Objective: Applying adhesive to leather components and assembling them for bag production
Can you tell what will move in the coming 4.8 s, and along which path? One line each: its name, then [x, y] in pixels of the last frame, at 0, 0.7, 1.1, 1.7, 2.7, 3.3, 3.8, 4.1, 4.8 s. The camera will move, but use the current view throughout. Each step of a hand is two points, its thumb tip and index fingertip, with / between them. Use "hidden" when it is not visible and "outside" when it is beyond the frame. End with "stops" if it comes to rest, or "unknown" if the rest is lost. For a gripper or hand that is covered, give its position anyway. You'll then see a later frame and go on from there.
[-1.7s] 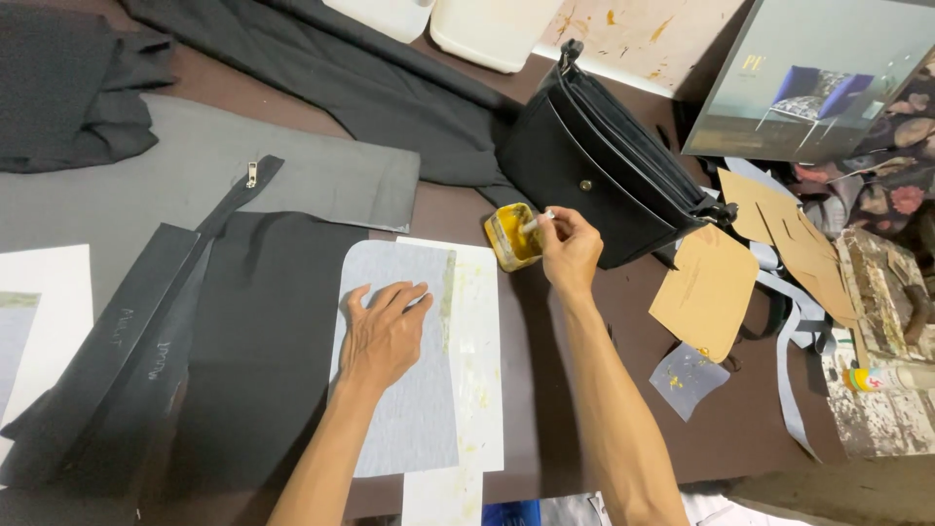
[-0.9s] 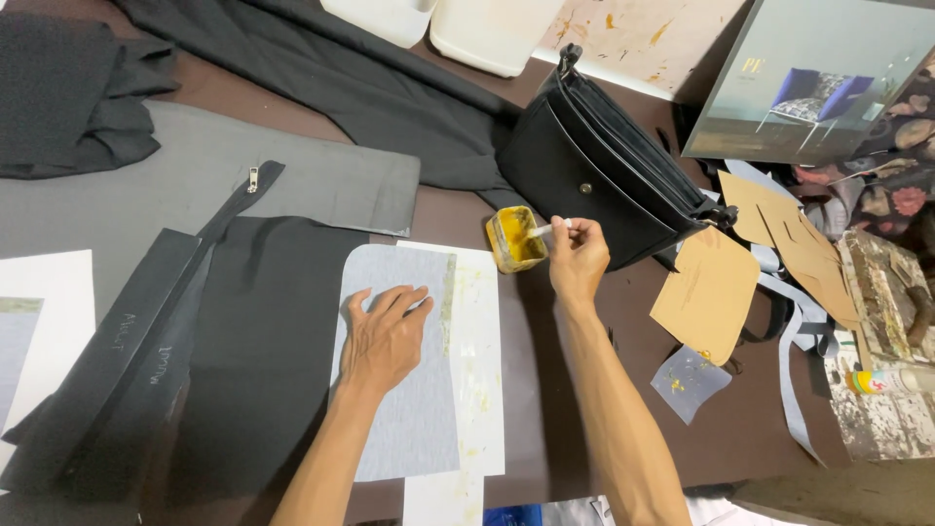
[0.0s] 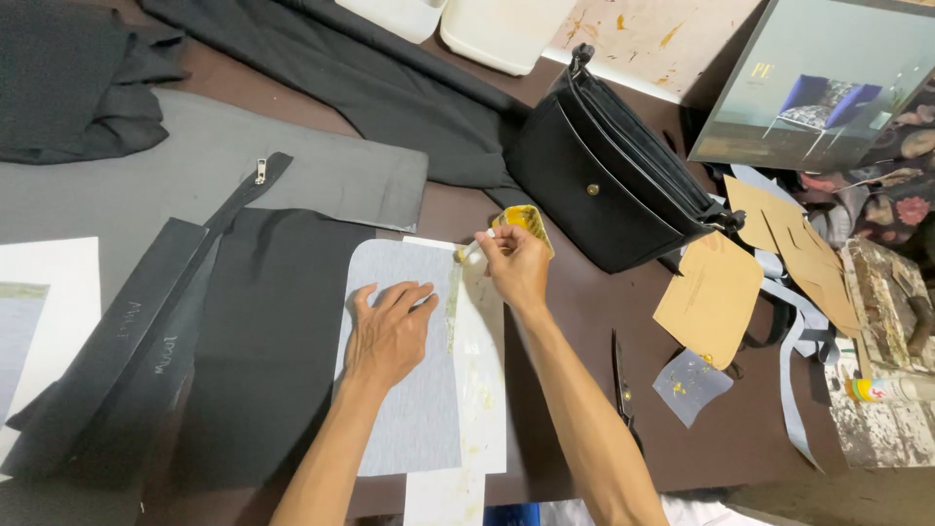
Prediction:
white glue applicator stick: [476, 244] [465, 259] [482, 277] [469, 241] [464, 275] [462, 273] [486, 310] [480, 266] [475, 280]
right hand: [479, 238]/[487, 238] [467, 249]/[475, 251] [488, 263]/[487, 265] [469, 234]/[479, 233] [468, 269]/[475, 269] [462, 263]/[470, 263] [488, 297]/[489, 298] [479, 260]/[488, 257] [469, 275]/[479, 273]

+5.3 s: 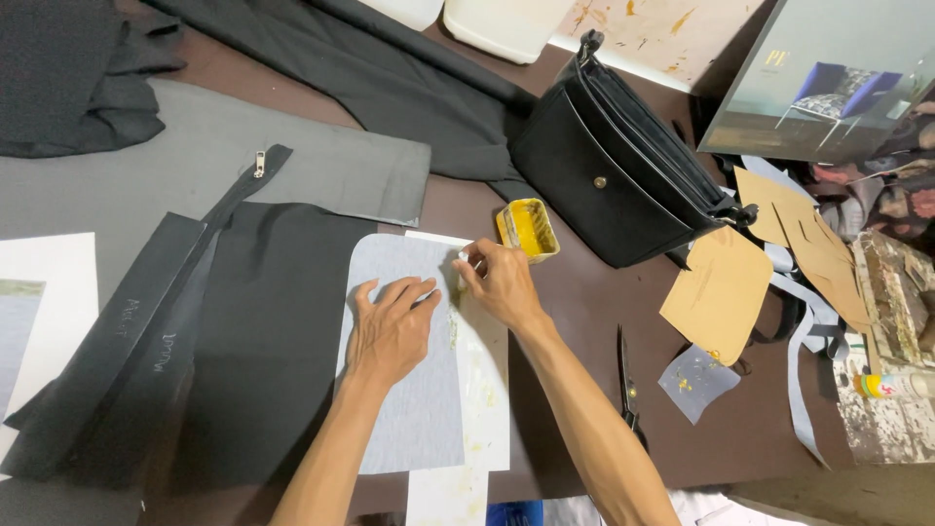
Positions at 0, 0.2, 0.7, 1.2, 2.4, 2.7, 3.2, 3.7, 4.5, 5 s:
white glue applicator stick: [462, 267] [462, 278] [549, 346] [589, 225] [578, 259] [570, 258] [577, 263] [604, 272] [574, 409] [534, 420]
small tub of yellow glue: [527, 229] [527, 229] [527, 229] [527, 229] [550, 275] [545, 274] [553, 273] [562, 265] [556, 273] [556, 273]
left hand: [420, 311]/[437, 300] [421, 311]/[436, 299] [422, 315]/[438, 297] [426, 312]/[439, 297] [429, 311]/[443, 295] [430, 311]/[443, 297] [429, 312]/[442, 297] [429, 314]/[439, 297] [421, 312]/[431, 307] [424, 348]/[430, 325]
right hand: [456, 264]/[464, 261] [455, 279]/[463, 274] [570, 335]/[565, 345] [599, 229]/[603, 224] [580, 257]/[582, 253] [571, 259]/[570, 256] [599, 247]/[597, 264] [630, 261]/[618, 280] [592, 402]/[585, 401] [544, 419]/[540, 417]

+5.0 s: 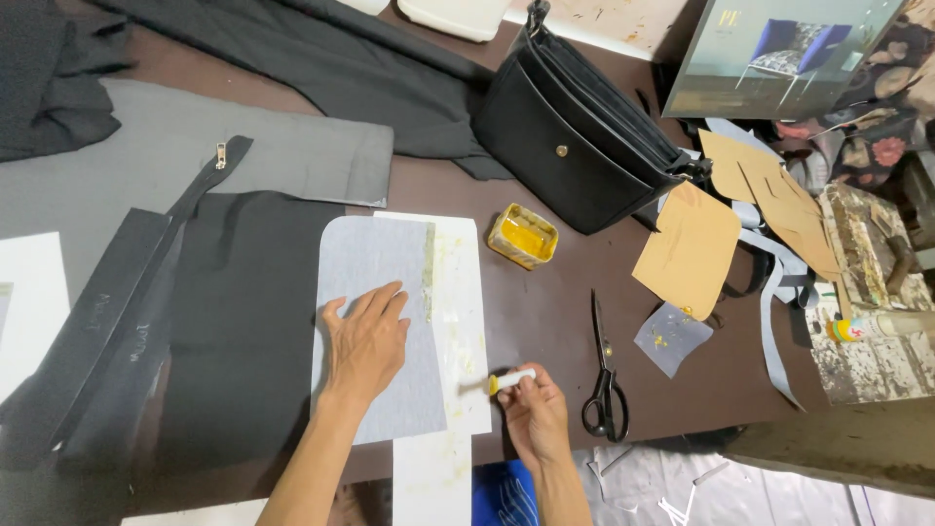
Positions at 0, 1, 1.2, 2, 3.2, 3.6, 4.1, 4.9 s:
white glue applicator stick: [511, 380] [436, 302] [436, 307] [439, 290] [432, 270] [432, 288] [435, 326] [543, 223]
right hand: [521, 377]/[517, 377] [432, 304]/[441, 293] [432, 309]/[440, 301] [437, 288]/[447, 281] [425, 270]/[435, 264] [426, 293]/[435, 285] [431, 332]/[438, 322] [544, 226]/[549, 218]

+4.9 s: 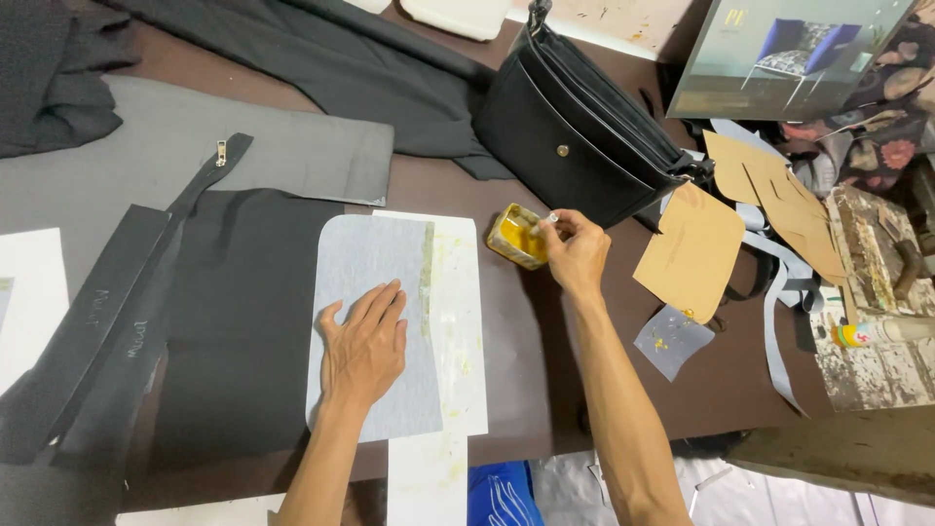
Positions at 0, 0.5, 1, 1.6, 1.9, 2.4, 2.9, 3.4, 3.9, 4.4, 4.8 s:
white glue applicator stick: [542, 224] [543, 225] [520, 326] [437, 330] [437, 347] [443, 384] [443, 328] [430, 337] [450, 342] [424, 329] [434, 367]
right hand: [544, 227]/[548, 219] [548, 224]/[558, 226] [522, 317]/[529, 315] [435, 335]/[444, 323] [436, 353]/[440, 340] [440, 390]/[444, 380] [444, 334]/[442, 321] [426, 340]/[421, 331] [449, 343]/[448, 331] [422, 330]/[420, 317] [430, 373]/[430, 360]

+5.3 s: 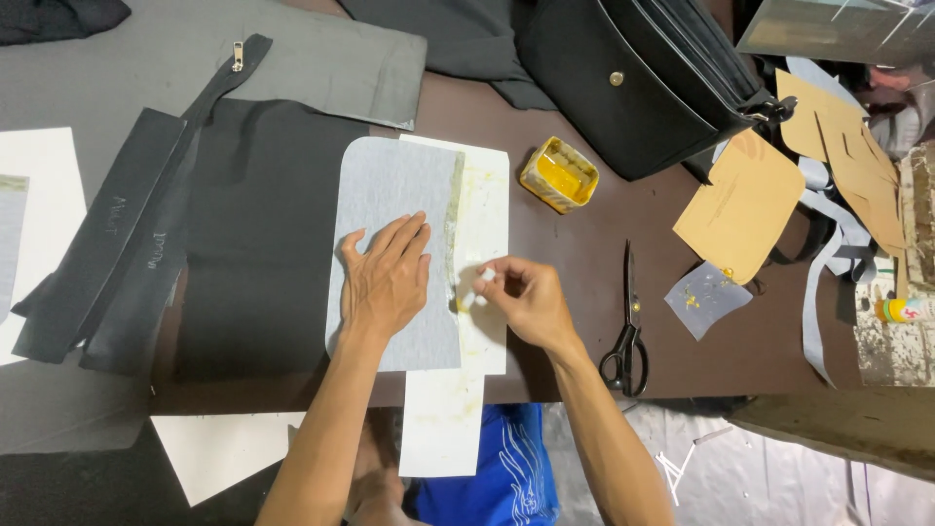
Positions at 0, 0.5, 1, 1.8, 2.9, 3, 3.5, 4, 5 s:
white glue applicator stick: [475, 288] [461, 276] [463, 253] [465, 266] [598, 182] [601, 166] [575, 163] [581, 163] [584, 160]
left hand: [426, 254]/[427, 231] [426, 254]/[427, 232] [426, 254]/[427, 231] [426, 254]/[427, 231] [425, 257]/[428, 230] [427, 263]/[428, 231] [429, 263]/[430, 231] [428, 263]/[429, 232] [424, 266]/[422, 264]
right hand: [475, 286]/[478, 277] [458, 277]/[458, 264] [461, 251]/[467, 244] [465, 265]/[470, 261] [604, 179]/[612, 170] [605, 164]/[614, 153] [575, 168]/[581, 157] [586, 156]/[596, 161] [584, 164]/[598, 153]

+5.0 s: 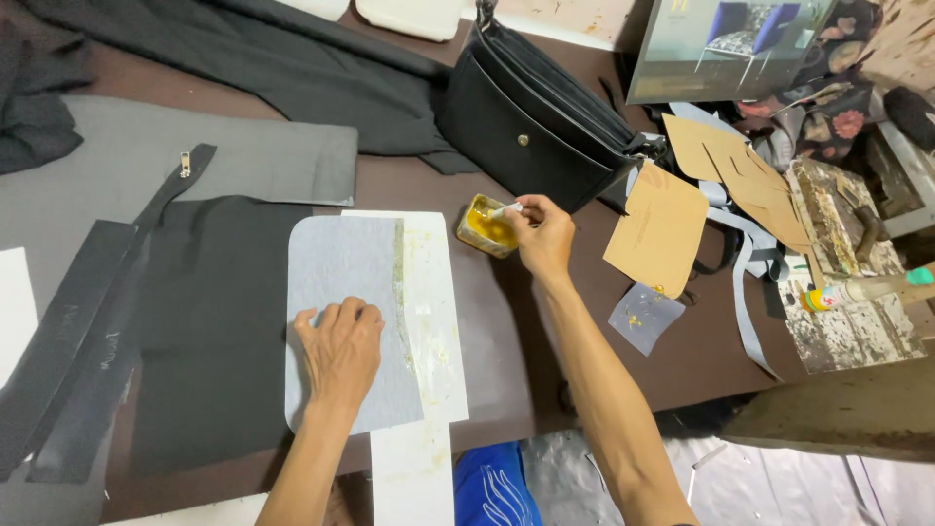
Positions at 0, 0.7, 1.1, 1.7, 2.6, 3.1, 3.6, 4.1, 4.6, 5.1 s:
white glue applicator stick: [505, 210] [513, 210] [539, 215] [547, 282] [424, 363] [419, 389] [432, 364] [411, 364] [417, 403] [406, 362]
small tub of yellow glue: [489, 226] [499, 231] [518, 241] stops
left hand: [375, 326]/[373, 324] [367, 356]/[375, 324] [367, 357]/[374, 326] [369, 354]/[373, 331] stops
right hand: [507, 213]/[517, 203] [523, 202]/[530, 206] [560, 209]/[563, 216] [564, 276]/[568, 281] [429, 359]/[436, 350] [421, 388]/[426, 376] [438, 365]/[440, 350] [406, 368]/[399, 355] [413, 396]/[409, 381] [406, 359]/[402, 344]

